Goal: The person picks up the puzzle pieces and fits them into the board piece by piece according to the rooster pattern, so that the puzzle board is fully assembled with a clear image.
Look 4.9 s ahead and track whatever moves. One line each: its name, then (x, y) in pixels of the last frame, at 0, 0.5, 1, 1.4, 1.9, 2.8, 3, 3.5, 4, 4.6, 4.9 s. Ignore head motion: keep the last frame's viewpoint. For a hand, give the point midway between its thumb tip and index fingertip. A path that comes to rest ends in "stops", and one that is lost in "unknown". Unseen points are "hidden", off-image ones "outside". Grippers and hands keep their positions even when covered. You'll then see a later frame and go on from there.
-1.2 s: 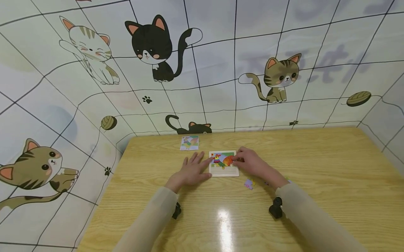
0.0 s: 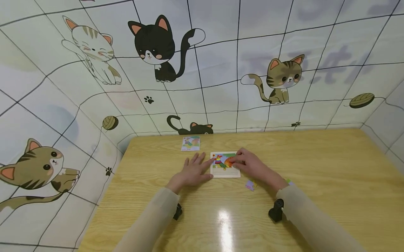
purple corner puzzle piece: (251, 185) (251, 185) (251, 185) (251, 185) (252, 185) (251, 185) (250, 185) (249, 185) (239, 174) (224, 168) (220, 169)
right hand: (233, 163) (236, 164) (243, 163) (255, 178) (255, 185) (253, 185) (253, 186) (251, 187) (241, 174) (225, 167) (222, 166)

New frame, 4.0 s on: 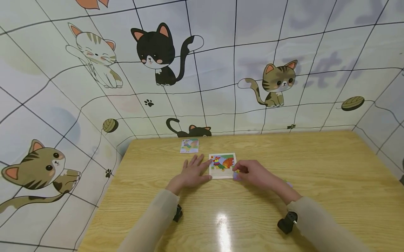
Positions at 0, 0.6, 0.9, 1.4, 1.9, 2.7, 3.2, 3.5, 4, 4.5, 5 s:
purple corner puzzle piece: (237, 175) (222, 169) (218, 170) (215, 171) stops
right hand: (238, 174) (224, 168) (220, 167) (218, 169) (218, 169) (218, 170) (217, 171) (217, 171) (223, 169) (260, 173) (270, 183)

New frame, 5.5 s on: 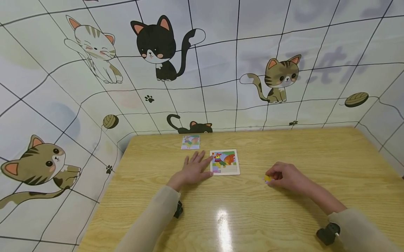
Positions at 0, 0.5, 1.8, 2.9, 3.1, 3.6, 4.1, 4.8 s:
yellow and purple puzzle piece: (269, 179) (268, 179) (235, 165) (225, 167) stops
right hand: (270, 181) (269, 180) (236, 164) (226, 167) stops

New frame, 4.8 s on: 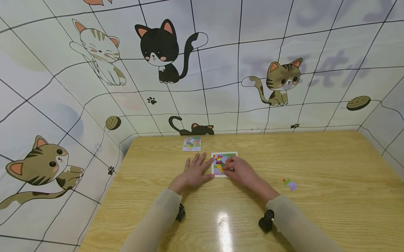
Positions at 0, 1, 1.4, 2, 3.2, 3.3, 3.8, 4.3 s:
green and lavender corner puzzle piece: (290, 184) (290, 184) (290, 184) (291, 185) (290, 183) (288, 183) (267, 180) (243, 174)
right hand: (226, 172) (264, 170) (290, 176) (294, 182) (294, 184) (292, 184) (271, 179) (249, 172)

